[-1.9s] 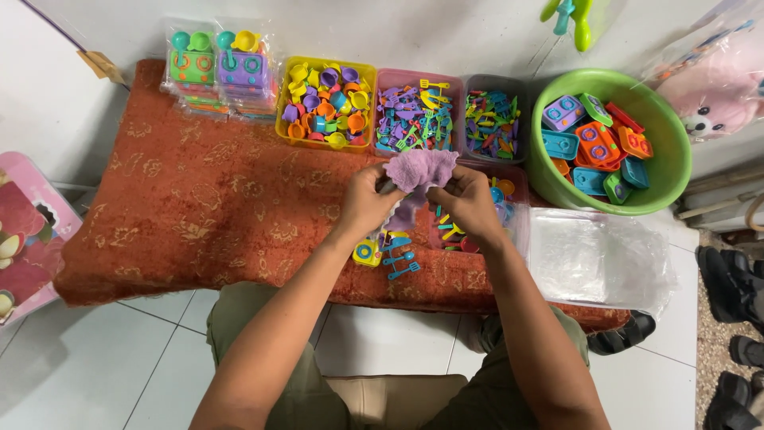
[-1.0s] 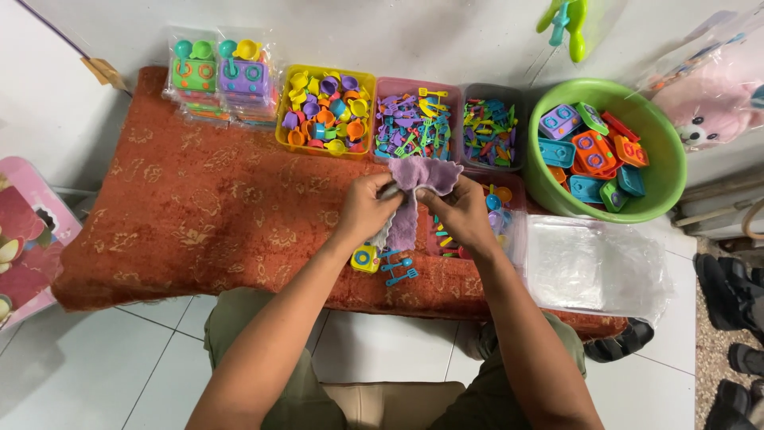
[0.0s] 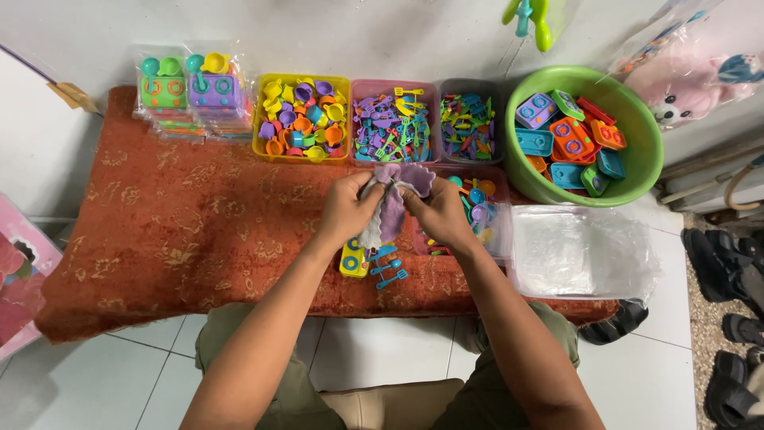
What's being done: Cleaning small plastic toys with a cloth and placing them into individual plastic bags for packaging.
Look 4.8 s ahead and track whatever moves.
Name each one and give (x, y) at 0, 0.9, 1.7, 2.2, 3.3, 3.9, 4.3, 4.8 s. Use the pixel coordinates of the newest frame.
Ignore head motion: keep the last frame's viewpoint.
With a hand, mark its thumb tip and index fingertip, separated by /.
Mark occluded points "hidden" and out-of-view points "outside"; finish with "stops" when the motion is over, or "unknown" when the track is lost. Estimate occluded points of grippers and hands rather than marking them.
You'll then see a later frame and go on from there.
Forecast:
left hand: (385, 188)/(390, 189) (384, 187)/(387, 193) (371, 169)/(389, 176) (390, 199)/(393, 182) (382, 191)/(386, 161) (361, 174)/(375, 165) (383, 194)/(387, 173) (383, 193)/(395, 173)
right hand: (399, 192)/(402, 194) (400, 189)/(399, 194) (409, 190)/(405, 188) (402, 195)/(398, 192) (412, 184)/(404, 178) (429, 171)/(422, 181) (397, 191)/(403, 206) (399, 193)/(396, 194)

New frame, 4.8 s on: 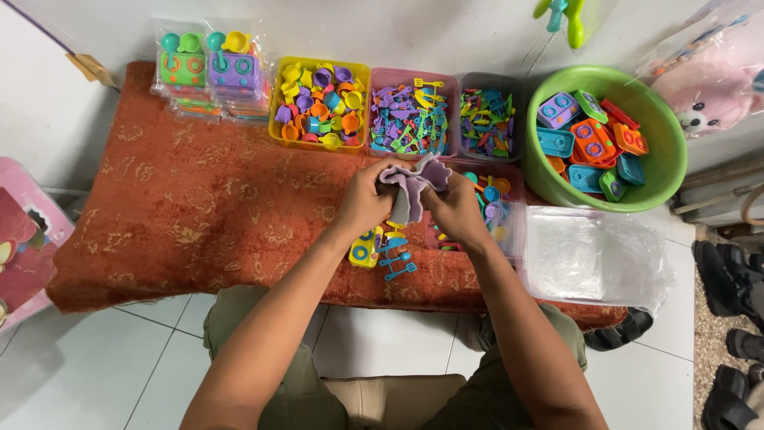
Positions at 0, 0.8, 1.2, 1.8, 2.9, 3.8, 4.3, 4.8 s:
purple and grey cloth: (412, 185) (406, 185) (405, 184) (397, 186) (396, 188) (393, 187) (379, 189) (361, 190)
left hand: (402, 185)/(416, 165) (391, 183)/(409, 172) (391, 184)/(409, 168) (388, 185)/(411, 162) (392, 184)/(409, 167) (395, 183)/(409, 164) (392, 186)/(409, 163) (375, 191)/(394, 150)
right hand: (418, 186)/(415, 187) (417, 191)/(413, 199) (416, 190)/(413, 200) (412, 189)/(411, 195) (410, 194)/(412, 201) (416, 185)/(417, 203) (422, 179)/(421, 175) (428, 177)/(433, 175)

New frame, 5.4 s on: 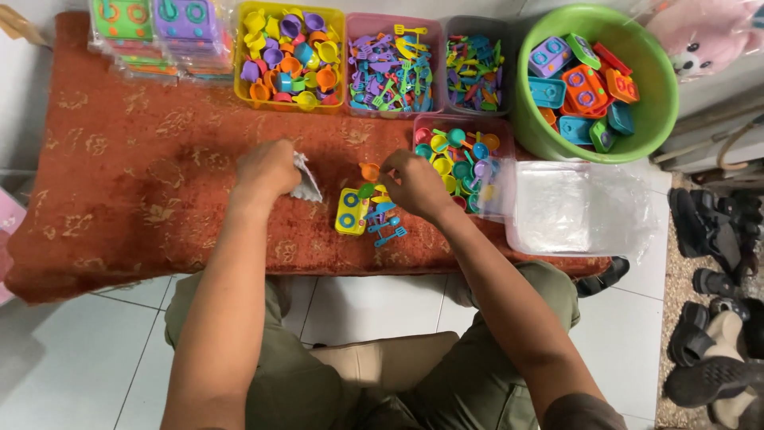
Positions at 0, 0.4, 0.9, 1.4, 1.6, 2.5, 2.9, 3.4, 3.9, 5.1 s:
purple and grey cloth: (306, 179) (301, 174) (302, 176) (281, 168) stops
clear plastic bag: hidden (493, 185) (496, 179) (507, 153) (524, 126) (387, 181) (399, 167) (403, 163) (406, 158) (375, 172)
left hand: (291, 172)/(289, 160) (298, 167)/(286, 147) (301, 164)/(289, 139) (317, 145)/(298, 105) (342, 143)/(325, 105) (381, 142)/(380, 132) (389, 154)/(386, 146) (393, 157)/(386, 143) (393, 158)/(396, 149) (365, 142)/(376, 131)
right hand: (389, 179)/(386, 176) (497, 179)/(514, 180) (517, 188)/(523, 176) (539, 164)/(542, 160) (543, 140)/(536, 145) (473, 130)/(405, 150) (420, 142)/(418, 142) (427, 139)/(431, 124) (462, 113)/(445, 122) (362, 217)/(349, 202)

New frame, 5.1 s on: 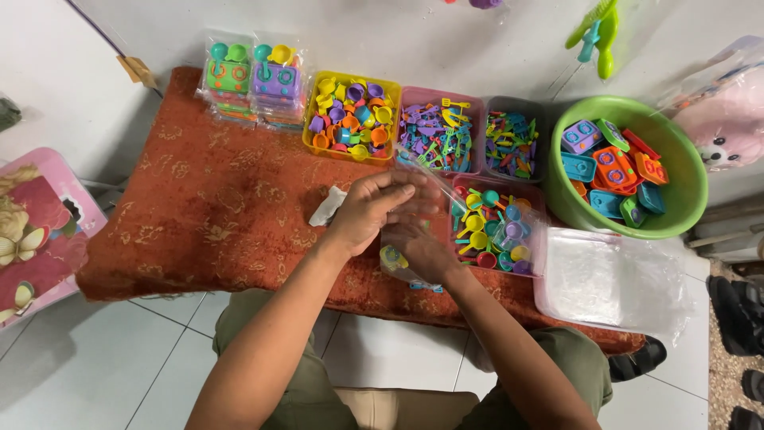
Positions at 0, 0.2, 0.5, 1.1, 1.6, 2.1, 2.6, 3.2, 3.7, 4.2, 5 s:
clear plastic bag: (418, 215) (418, 214) (419, 220) (423, 218) (430, 225) (428, 240) (427, 246) (427, 245) (427, 245) (431, 244) (435, 240)
yellow toy stove: (393, 257) (394, 256) (395, 241) (471, 201) (487, 189) (487, 184) (485, 185) (486, 200) (479, 199) (476, 197) (472, 190)
left hand: (412, 190)/(422, 182) (414, 195)/(422, 177) (424, 189)/(432, 174) (431, 207)/(433, 204) (444, 215)/(443, 211) (446, 226)/(445, 220) (446, 225)/(444, 220) (447, 225)/(445, 218) (448, 222)/(447, 218) (447, 217)/(445, 212) (448, 221)/(449, 211)
right hand: (397, 259)/(387, 245) (399, 252)/(384, 240) (398, 253)/(394, 229) (515, 172)/(467, 180) (477, 194)/(486, 177) (491, 181)/(490, 167) (490, 181)/(487, 164) (478, 194)/(476, 170) (469, 198)/(469, 177) (464, 198)/(466, 178) (478, 183)/(480, 177)

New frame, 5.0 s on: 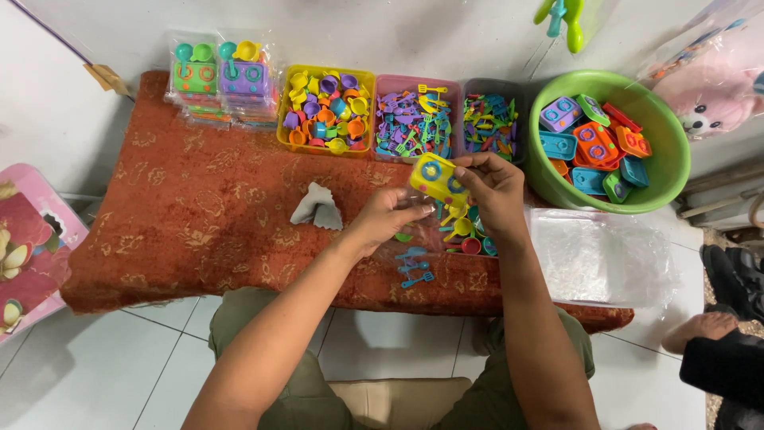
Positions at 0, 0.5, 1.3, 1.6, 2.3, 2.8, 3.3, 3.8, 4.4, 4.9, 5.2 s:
clear plastic bag: (418, 232) (417, 228) (419, 229) (419, 223) (419, 213) (414, 211) (415, 206) (420, 199) (419, 204) (429, 195) (432, 204)
yellow toy stove: (441, 179) (437, 175) (432, 187) (427, 195) (418, 200) (408, 193) (413, 197) (420, 193) (419, 205) (432, 204) (432, 204)
left hand: (429, 211)/(430, 201) (427, 212)/(428, 202) (427, 208)/(428, 199) (432, 209)/(429, 202) (412, 171)/(415, 184) (394, 168)/(396, 178) (399, 166)/(401, 175) (409, 181)/(411, 173) (416, 183)/(417, 171) (414, 200)/(417, 192) (418, 202)/(417, 191)
right hand: (457, 171)/(458, 164) (454, 168)/(465, 172) (438, 194)/(443, 170) (437, 189)/(440, 179) (433, 192)/(441, 162) (434, 195)/(436, 187) (435, 187)/(435, 182) (442, 179)/(441, 177) (429, 191)/(433, 183) (439, 178)/(441, 181) (441, 176)/(442, 180)

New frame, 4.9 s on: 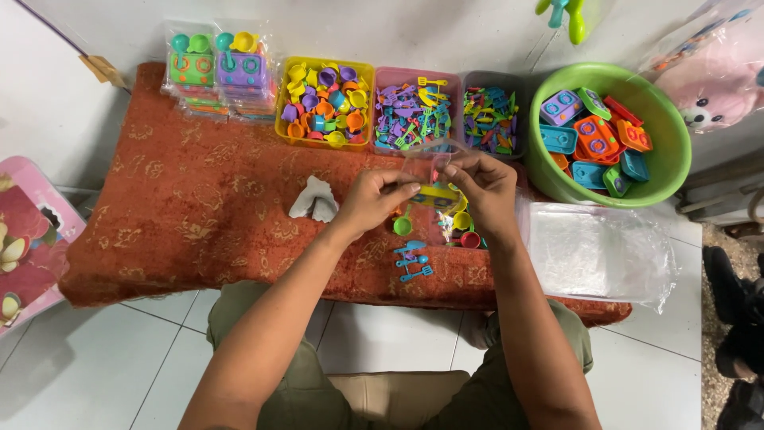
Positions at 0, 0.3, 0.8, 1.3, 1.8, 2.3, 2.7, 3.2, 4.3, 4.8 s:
clear plastic bag: (432, 185) (434, 194) (431, 187) (432, 189) (420, 144) (438, 137) (432, 136) (427, 139) (424, 165) (436, 183)
yellow toy stove: (434, 195) (434, 194) (434, 198) (433, 199) (422, 191) (427, 188) (421, 190) (420, 192) (418, 197) (429, 201)
left hand: (417, 191)/(419, 182) (420, 192)/(420, 181) (419, 197)/(422, 187) (424, 202)/(425, 187) (411, 181)/(415, 174) (413, 186)/(415, 184) (412, 180)/(416, 177) (415, 182)/(416, 180) (414, 178)/(412, 176) (425, 204)/(425, 188)
right hand: (442, 168)/(444, 171) (444, 166)/(446, 170) (447, 165)/(449, 168) (453, 162)/(452, 167) (436, 179)/(439, 176) (438, 170)/(439, 167) (435, 178)/(439, 170) (434, 177)/(442, 171) (435, 175)/(441, 169) (454, 162)/(456, 161)

